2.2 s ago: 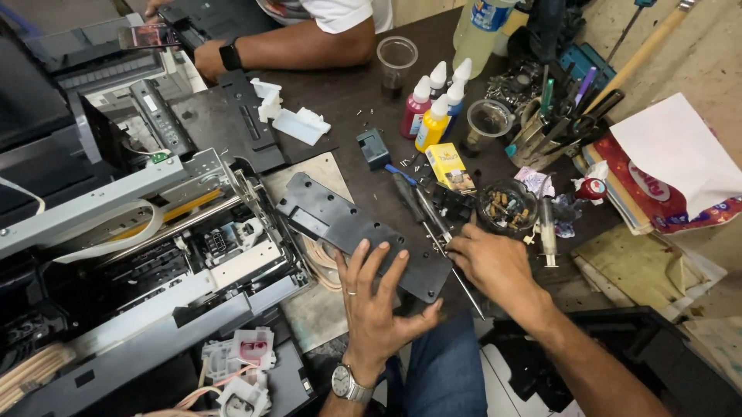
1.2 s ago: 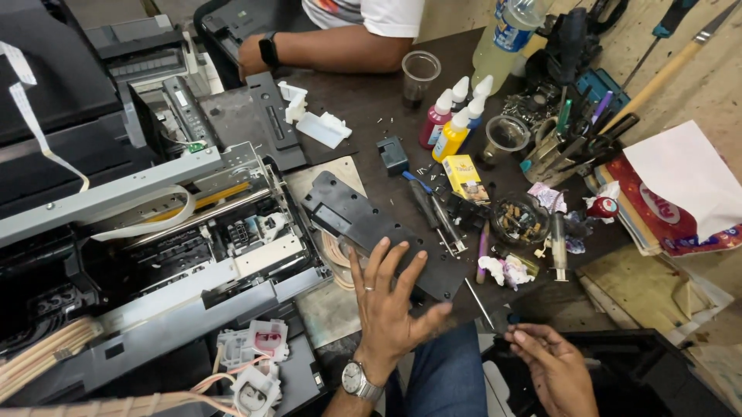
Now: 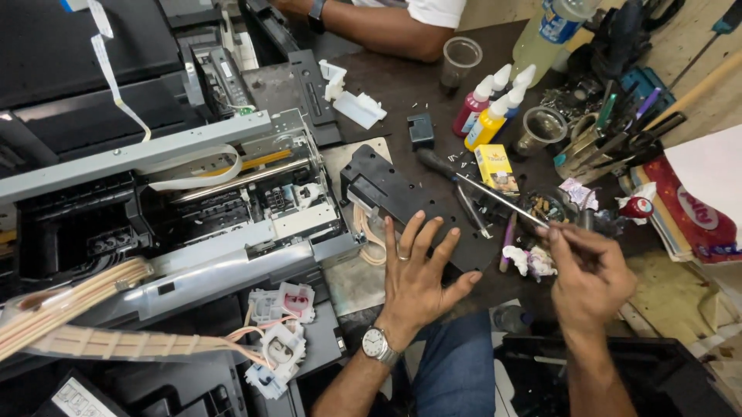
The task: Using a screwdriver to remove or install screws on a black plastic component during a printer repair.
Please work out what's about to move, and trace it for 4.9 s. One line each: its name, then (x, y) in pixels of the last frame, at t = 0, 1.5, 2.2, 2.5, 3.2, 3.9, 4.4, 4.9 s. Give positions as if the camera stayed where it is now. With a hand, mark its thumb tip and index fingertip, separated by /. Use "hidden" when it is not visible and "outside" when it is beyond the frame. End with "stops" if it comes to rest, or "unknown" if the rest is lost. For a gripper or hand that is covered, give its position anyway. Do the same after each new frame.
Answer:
long black-handled screwdriver: (466, 181) (462, 148) (462, 146) (459, 144) (677, 83) (697, 247) (611, 229) (558, 228)
right hand: (555, 234)/(566, 232) (510, 60)/(526, 56) (503, 59)/(511, 47) (475, 99)/(492, 91) (650, 75)/(676, 58) (583, 258)/(561, 253) (534, 250)/(521, 247) (509, 268)/(500, 247)

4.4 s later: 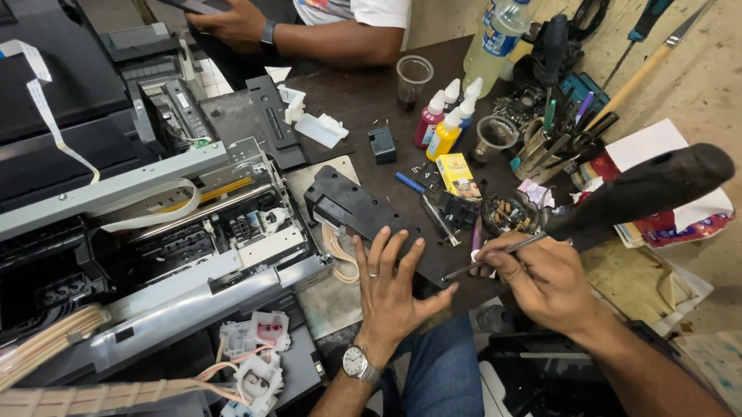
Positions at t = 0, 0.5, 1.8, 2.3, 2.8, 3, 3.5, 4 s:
long black-handled screwdriver: (562, 227) (517, 230) (521, 221) (524, 212) (541, 226) (533, 228) (531, 227) (524, 225)
left hand: (456, 285)/(422, 240) (455, 286)/(422, 239) (455, 282)/(450, 262) (454, 277)/(454, 256) stops
right hand: (490, 255)/(479, 254) (469, 275)/(458, 256) (481, 270)/(459, 259) (536, 230)/(576, 103) (538, 262)/(581, 186) (548, 249)/(548, 183) (533, 253)/(587, 170) (540, 236)/(539, 187)

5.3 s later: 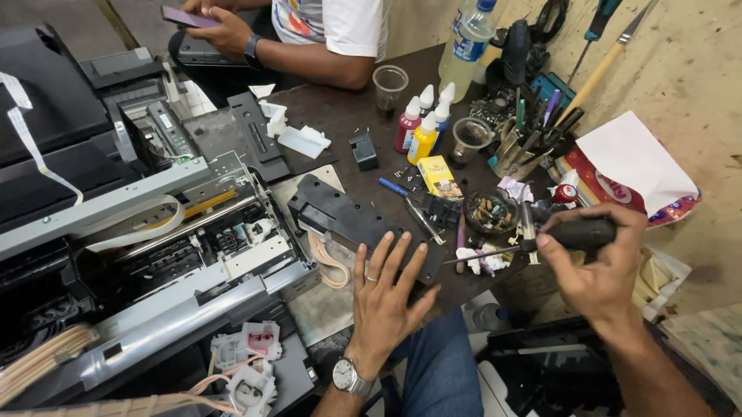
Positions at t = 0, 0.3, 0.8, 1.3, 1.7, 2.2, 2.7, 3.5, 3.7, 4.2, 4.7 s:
long black-handled screwdriver: (530, 244) (537, 244) (567, 243) (591, 247) (612, 250) (598, 250) (579, 215) (529, 188) (501, 177) (486, 148) (476, 158)
left hand: (436, 285)/(424, 246) (439, 285)/(422, 246) (432, 287)/(415, 257) (419, 270)/(407, 245) (417, 263)/(414, 251) (411, 260)/(412, 249) (418, 264)/(403, 239) (417, 260)/(399, 238) (417, 261)/(399, 241) (418, 262)/(397, 244) (417, 261)/(389, 239)
right hand: (545, 236)/(593, 208) (553, 239)/(603, 219) (590, 237)/(658, 222) unknown

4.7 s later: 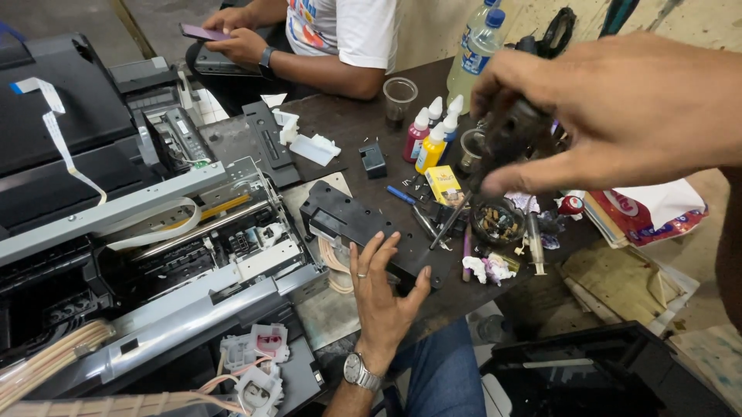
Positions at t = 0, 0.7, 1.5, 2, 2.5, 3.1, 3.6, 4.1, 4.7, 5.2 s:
long black-handled screwdriver: (487, 168) (482, 157) (569, 159) (540, 254) (545, 251) (606, 225) (591, 239) (577, 270) (577, 284) (573, 282)
left hand: (426, 269)/(399, 246) (446, 288)/(409, 250) (444, 289)/(408, 250) (443, 288)/(408, 251) (444, 288)/(408, 250) (423, 260)/(416, 242) (420, 246)/(413, 233) (381, 254)/(391, 261) (386, 266)/(388, 258) (386, 266)/(389, 259)
right hand: (498, 187)/(506, 117) (475, 144)/(496, 95) (594, 136)/(666, 68) (555, 244)/(605, 224) (562, 241)/(611, 224) (642, 213)/(716, 197) (647, 232)/(664, 224) (634, 269)/(696, 267) (629, 286)/(680, 268) (624, 282)/(677, 275)

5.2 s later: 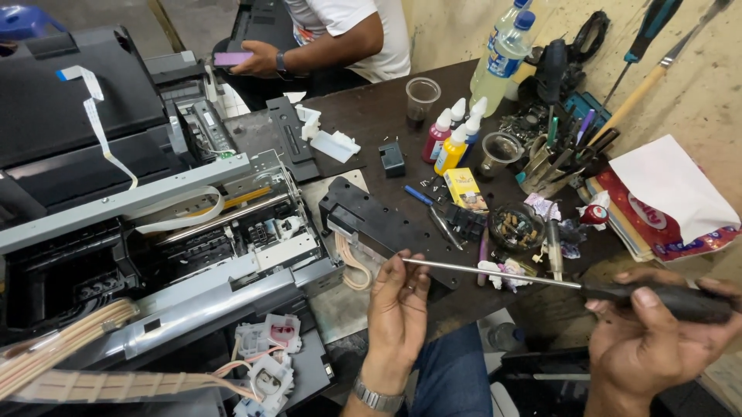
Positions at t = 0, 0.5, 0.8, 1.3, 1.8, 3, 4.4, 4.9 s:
long black-handled screwdriver: (591, 290) (589, 277) (599, 274) (641, 251) (678, 185) (507, 162) (450, 143) (459, 146)
left hand: (401, 263)/(404, 257) (394, 251)/(403, 247) (403, 251)/(411, 246) (426, 248)/(434, 238) (457, 263)/(477, 253) (428, 225)/(439, 222) (427, 226)/(411, 226) (431, 226)/(411, 226)
right hand: (646, 293)/(704, 289) (647, 287)/(713, 276) (659, 283)/(722, 269) (706, 255)/(709, 240) outside/(736, 171) (513, 122)/(569, 64) (457, 116)/(460, 42) (448, 107)/(467, 60)

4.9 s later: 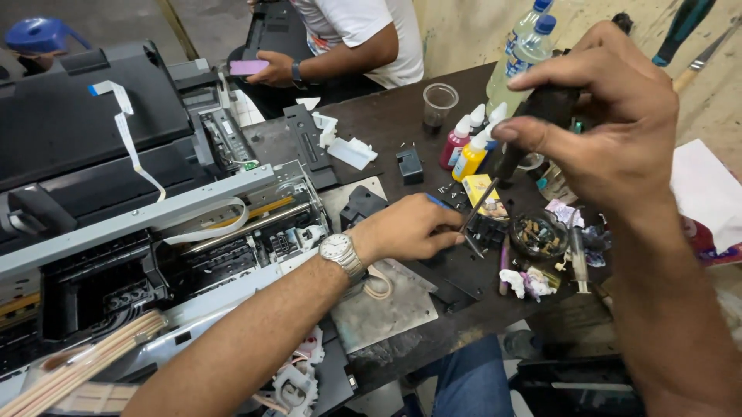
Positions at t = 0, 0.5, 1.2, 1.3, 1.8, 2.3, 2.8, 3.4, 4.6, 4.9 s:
long black-handled screwdriver: (507, 164) (493, 164) (496, 163) (503, 163) (612, 227) (574, 240) (614, 221) (620, 202) (594, 201) (584, 177)
left hand: (464, 239)/(443, 239) (460, 240)/(446, 238) (458, 245)/(439, 242) (458, 245)/(440, 242) (450, 247)/(450, 238) (455, 245)/(450, 236) (451, 232)/(451, 227) (453, 238)/(459, 223) (455, 236)/(450, 228) (457, 239)/(449, 233)
right hand: (496, 125)/(518, 78) (481, 150)/(484, 90) (480, 169)/(492, 92) (480, 165)/(504, 86) (620, 206)/(697, 172) (578, 224)/(624, 196) (632, 199)/(715, 168) (661, 170)/(674, 173) (628, 203)/(684, 146) (600, 150)/(644, 123)

